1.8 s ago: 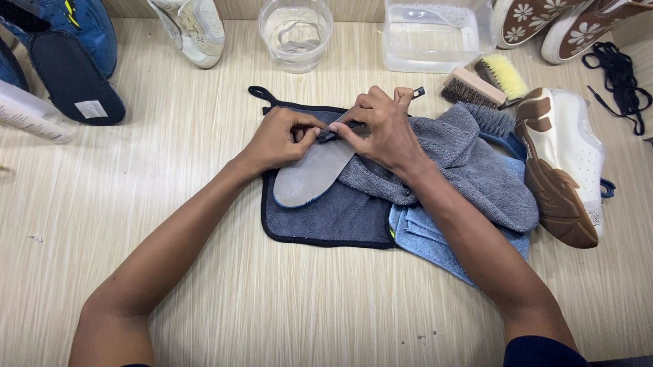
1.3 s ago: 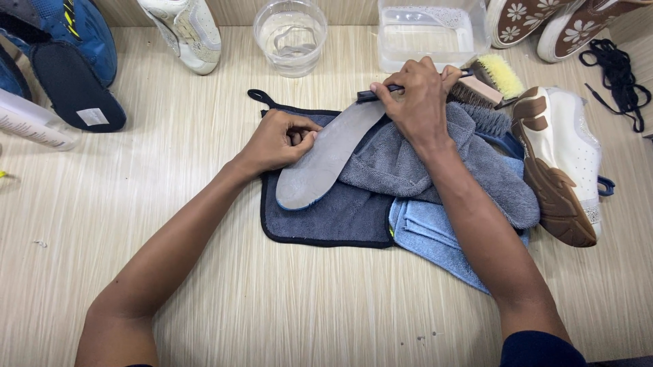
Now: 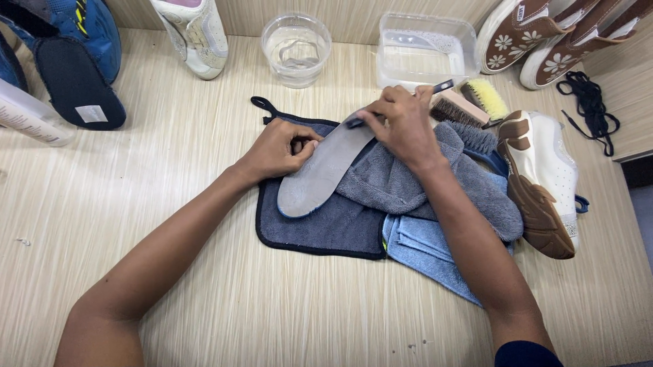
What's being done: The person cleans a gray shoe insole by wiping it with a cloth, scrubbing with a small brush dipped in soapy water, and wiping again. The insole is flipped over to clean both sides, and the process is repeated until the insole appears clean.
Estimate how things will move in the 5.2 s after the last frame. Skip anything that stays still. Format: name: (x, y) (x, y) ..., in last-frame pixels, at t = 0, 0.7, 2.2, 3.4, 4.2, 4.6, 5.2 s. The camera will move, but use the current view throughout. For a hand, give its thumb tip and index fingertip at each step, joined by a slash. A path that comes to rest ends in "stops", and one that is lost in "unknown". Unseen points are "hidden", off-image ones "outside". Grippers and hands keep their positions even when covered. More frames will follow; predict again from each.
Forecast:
gray shoe insole: (330, 160) (322, 153) (329, 141) (331, 139) (342, 119) (340, 117) (338, 114)
small black brush: (398, 105) (458, 58) (406, 102) (481, 40) (459, 53) (453, 60) (396, 109)
left hand: (314, 143)/(322, 146) (302, 135)/(319, 112) (302, 133)/(328, 117) (290, 190)/(324, 116) (313, 156)/(315, 78) (316, 157)/(306, 72) (313, 156)/(311, 75)
right hand: (360, 113)/(369, 116) (450, 60)/(450, 47) (367, 114)/(389, 98) (481, 41)/(487, 17) (450, 57)/(450, 44) (458, 62)/(447, 52) (371, 112)/(386, 114)

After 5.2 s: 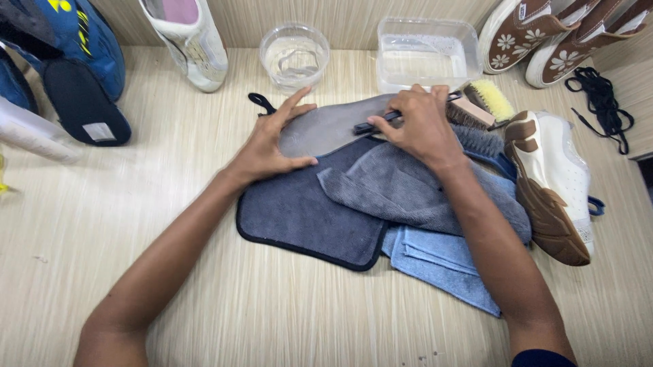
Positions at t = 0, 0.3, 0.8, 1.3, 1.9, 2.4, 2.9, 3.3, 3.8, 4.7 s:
small black brush: (398, 114) (365, 137) (375, 117) (353, 140) (381, 123) (357, 141) (382, 123) (384, 125) (364, 143) (402, 119)
left hand: (315, 165)/(310, 85) (315, 164)/(318, 90) (326, 167)/(330, 97) (322, 167)/(329, 102) (323, 166)/(329, 106) (320, 168)/(331, 107) (321, 168)/(331, 108) (320, 168)/(331, 109) (318, 170)/(330, 110) (316, 167)/(320, 104)
right hand: (372, 119)/(388, 120) (339, 142)/(352, 141) (357, 122)/(364, 125) (330, 143)/(336, 145) (359, 126)/(366, 129) (330, 145)/(336, 147) (359, 124)/(365, 130) (358, 124)/(363, 129) (338, 145)/(343, 147) (377, 116)/(384, 121)

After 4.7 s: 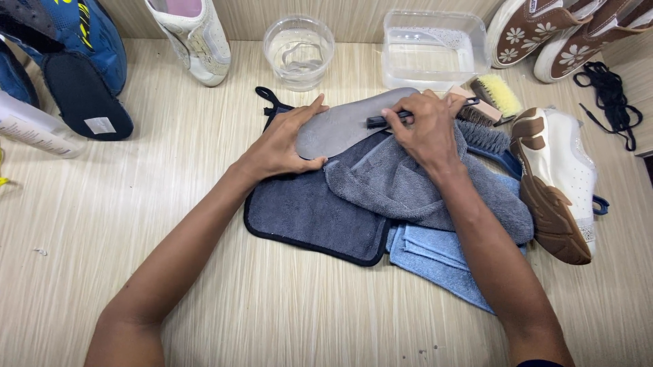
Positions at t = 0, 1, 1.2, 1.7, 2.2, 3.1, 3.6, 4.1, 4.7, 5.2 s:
gray shoe insole: (355, 119) (334, 129) (332, 133) (350, 121) (359, 124) (348, 127) stops
small black brush: (410, 114) (358, 124) (359, 120) (360, 142) (436, 95) (447, 122) stops
gray microfiber cloth: (423, 183) (423, 183) (423, 183) (423, 183) (423, 183) (440, 180) (522, 158) (514, 159) stops
light blue microfiber cloth: (441, 255) (441, 255) (441, 255) (441, 255) (441, 255) (441, 255) (441, 255) (437, 238) (441, 240) (449, 223)
left hand: (322, 161)/(326, 97) (324, 169)/(330, 100) (325, 170)/(328, 100) (326, 170)/(324, 100) (333, 166)/(334, 99) (310, 133)/(322, 92) (311, 135)/(324, 98) stops
right hand: (384, 110)/(391, 116) (330, 123)/(341, 129) (333, 117)/(343, 125) (332, 144)/(340, 146) (395, 77)/(409, 83) (464, 157)/(448, 150) (433, 198)/(424, 170) (458, 182)/(459, 170) (436, 176)/(430, 160) (465, 155)/(461, 164)

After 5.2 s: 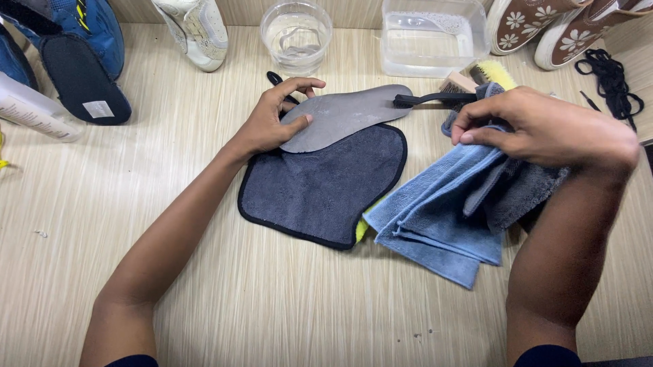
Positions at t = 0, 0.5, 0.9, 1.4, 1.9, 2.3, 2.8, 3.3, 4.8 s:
gray shoe insole: (345, 114) (331, 120) (347, 101) (355, 105) (332, 125) (335, 123) (321, 126) (339, 122) (342, 129)
light blue microfiber cloth: (444, 204) (416, 145) (359, 158) (358, 161) (384, 154) (398, 147) (382, 162) (373, 174) (398, 151)
left hand: (311, 118)/(324, 86) (318, 100)/(333, 91) (297, 87)/(324, 93) (307, 109)/(327, 107) (312, 125)/(329, 109) (301, 121)/(322, 106) (292, 118)/(311, 94) (293, 120)/(301, 81) (303, 132)/(322, 119)
right hand: (461, 137)/(457, 147) (470, 19)/(467, 24) (299, 154)/(311, 112) (315, 133)/(309, 122) (372, 107)/(370, 96) (394, 103)/(391, 93) (355, 110)/(357, 110) (301, 165)/(300, 161) (400, 99)/(399, 92)

